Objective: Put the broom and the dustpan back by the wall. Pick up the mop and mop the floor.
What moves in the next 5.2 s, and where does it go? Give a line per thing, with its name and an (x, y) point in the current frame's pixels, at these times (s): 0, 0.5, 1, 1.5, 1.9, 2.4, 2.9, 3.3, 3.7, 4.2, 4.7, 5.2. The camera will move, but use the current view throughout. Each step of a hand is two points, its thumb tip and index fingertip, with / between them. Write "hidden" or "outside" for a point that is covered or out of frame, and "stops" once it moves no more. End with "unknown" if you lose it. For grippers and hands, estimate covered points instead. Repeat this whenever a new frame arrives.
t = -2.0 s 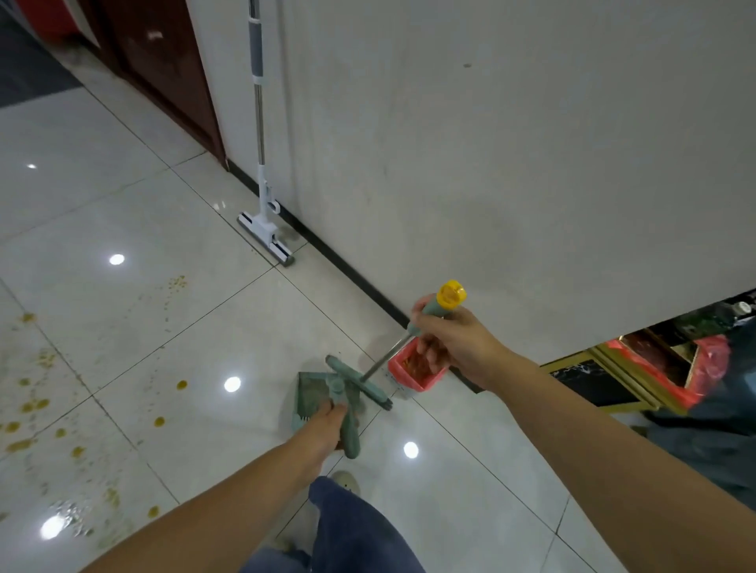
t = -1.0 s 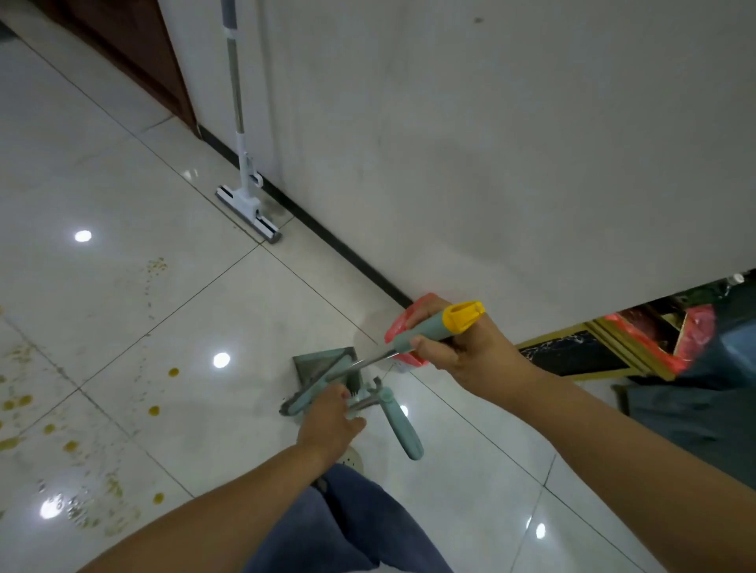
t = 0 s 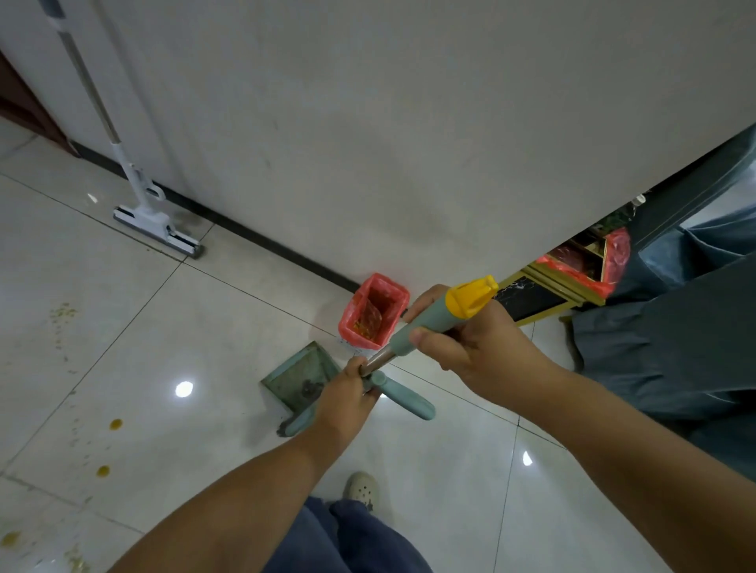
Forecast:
green broom with yellow handle tip: (380, 358) (508, 371) (523, 387) (431, 385) hidden hidden hidden hidden hidden hidden hidden hidden
green long-handled dustpan: (305, 380) (423, 408) (328, 369) (328, 369) (328, 369) hidden hidden hidden hidden hidden hidden hidden
white sponge mop with steel pole: (57, 18) (57, 18) (57, 18) (57, 18) (57, 18) (57, 18) outside (34, 11) outside outside outside outside
left hand: (380, 380)/(373, 368) (353, 373)/(352, 361) (316, 375)/(317, 364) (122, 241)/(130, 239) outside outside outside outside outside outside outside outside
right hand: (408, 330)/(418, 336) (503, 311)/(501, 315) (529, 290)/(503, 277) (304, 121)/(289, 136) outside outside outside outside outside outside outside outside

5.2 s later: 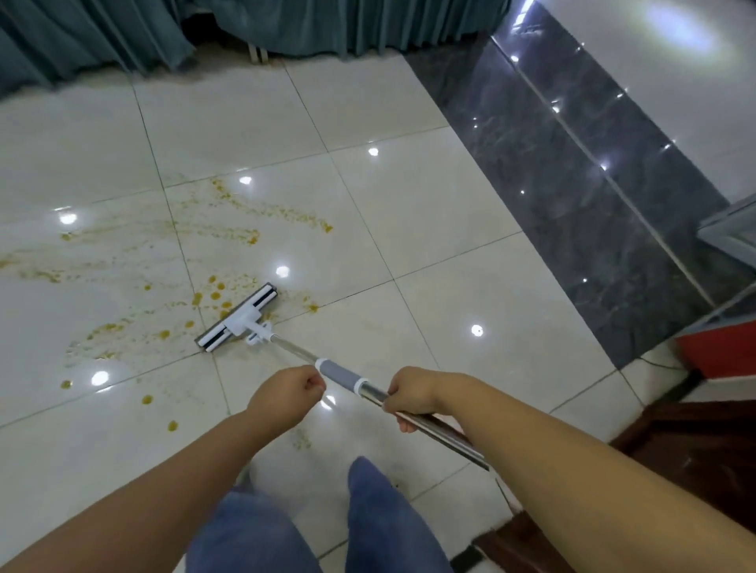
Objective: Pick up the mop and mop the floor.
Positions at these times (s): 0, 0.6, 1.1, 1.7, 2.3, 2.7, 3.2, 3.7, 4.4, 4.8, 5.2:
white sponge mop with steel pole: (340, 375) (376, 363) (404, 306) (407, 274) (345, 162) (305, 101) (353, 146) (446, 263) (333, 217) (277, 163) (280, 160)
left hand: (317, 384)/(320, 392) (422, 377)/(420, 378) (429, 329)/(436, 333) (430, 285)/(435, 287) (360, 171)/(366, 172) (314, 114)/(320, 115) (373, 150)/(379, 152) (480, 260)/(494, 267) (333, 205)/(345, 204) (274, 148)/(281, 150) (273, 145)/(284, 146)
right hand: (384, 406)/(395, 414) (460, 416)/(472, 424) (453, 366)/(459, 370) (471, 316)/(482, 334) (383, 177)/(388, 187) (328, 109)/(334, 114) (400, 162)/(408, 168) (579, 291)/(567, 292) (384, 209)/(389, 219) (293, 142)/(300, 151) (291, 134)/(300, 142)

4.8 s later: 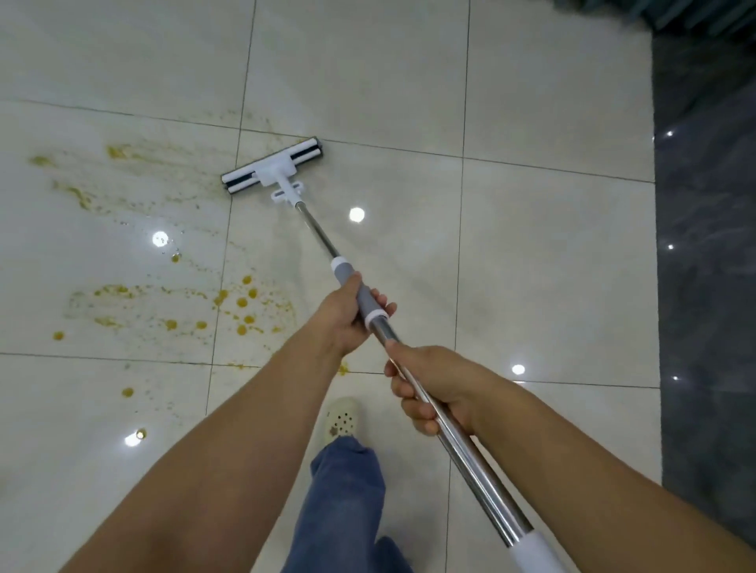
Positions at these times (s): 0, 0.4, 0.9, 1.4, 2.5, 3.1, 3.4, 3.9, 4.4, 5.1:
white sponge mop with steel pole: (357, 289) (359, 306) (463, 501) (403, 414) (341, 371) outside outside outside outside outside
left hand: (360, 273)/(370, 289) (357, 285)/(373, 302) (464, 460)/(485, 488) (416, 401)/(431, 430) (363, 355)/(370, 385) outside outside (404, 567)/outside (438, 545)/outside outside
right hand: (385, 343)/(388, 374) (384, 350)/(390, 389) outside (458, 530)/outside (383, 466)/(394, 511) outside outside outside outside outside

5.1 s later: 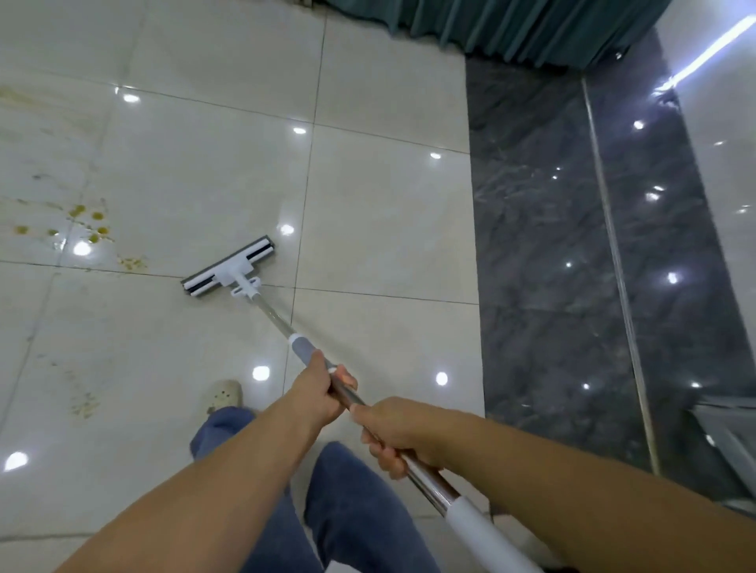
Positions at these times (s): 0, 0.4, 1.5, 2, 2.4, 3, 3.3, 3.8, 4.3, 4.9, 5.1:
white sponge mop with steel pole: (305, 351) (293, 320) (24, 195) (183, 278) (220, 362) outside outside outside (33, 374) outside outside
left hand: (328, 349)/(341, 365) (319, 315)/(330, 330) (64, 205)/(73, 214) (214, 272)/(226, 280) (244, 343)/(259, 346) outside/(18, 365) outside outside (104, 353)/(113, 366) outside outside
right hand: (352, 408)/(366, 438) (351, 394)/(366, 392) (69, 240)/(79, 241) (254, 317)/(265, 318) (329, 383)/(321, 379) (19, 417)/(14, 418) outside outside (99, 424)/(104, 430) outside outside

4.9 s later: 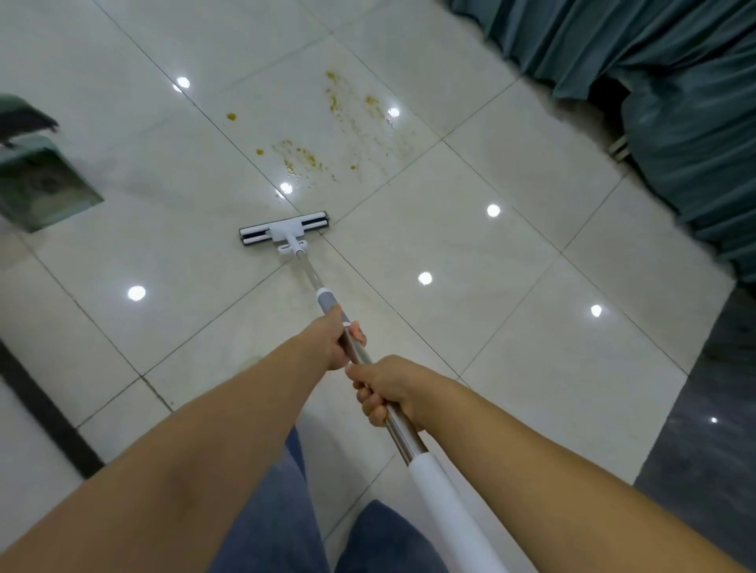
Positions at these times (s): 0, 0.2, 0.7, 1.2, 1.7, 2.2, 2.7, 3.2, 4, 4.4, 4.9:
white sponge mop with steel pole: (328, 304) (273, 211) (228, 70) outside outside outside (42, 92) (113, 61) outside outside (195, 21)
left hand: (344, 299)/(351, 326) (298, 224)/(300, 240) (252, 99)/(253, 108) (228, 34)/(228, 36) outside (134, 12)/(120, 10) (86, 144)/(54, 140) (148, 104)/(121, 106) outside (296, 18)/(283, 23) (212, 63)/(197, 70)
right hand: (348, 374)/(356, 388) (284, 267)/(288, 274) (225, 101)/(230, 100) (199, 25)/(200, 18) outside outside outside (39, 82)/(11, 79) outside outside (127, 27)/(100, 17)

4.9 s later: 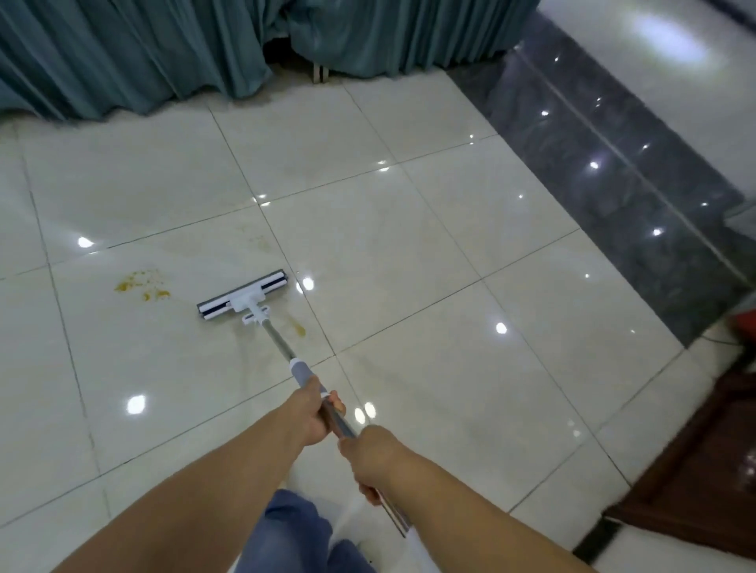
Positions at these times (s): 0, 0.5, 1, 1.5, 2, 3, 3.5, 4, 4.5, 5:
white sponge mop with steel pole: (304, 375) (318, 417) (360, 466) (402, 532) (352, 422) (208, 152) (225, 233) (193, 407) (81, 340) outside
left hand: (321, 375)/(334, 392) (351, 399)/(344, 412) (398, 475)/(390, 490) (433, 540)/(425, 549) (376, 417)/(379, 435) (231, 172)/(229, 179) (256, 249)/(258, 259) (236, 399)/(239, 412) (133, 338)/(137, 349) (18, 240)/(16, 249)
right hand: (344, 442)/(353, 464) (340, 516)/(372, 517) unknown

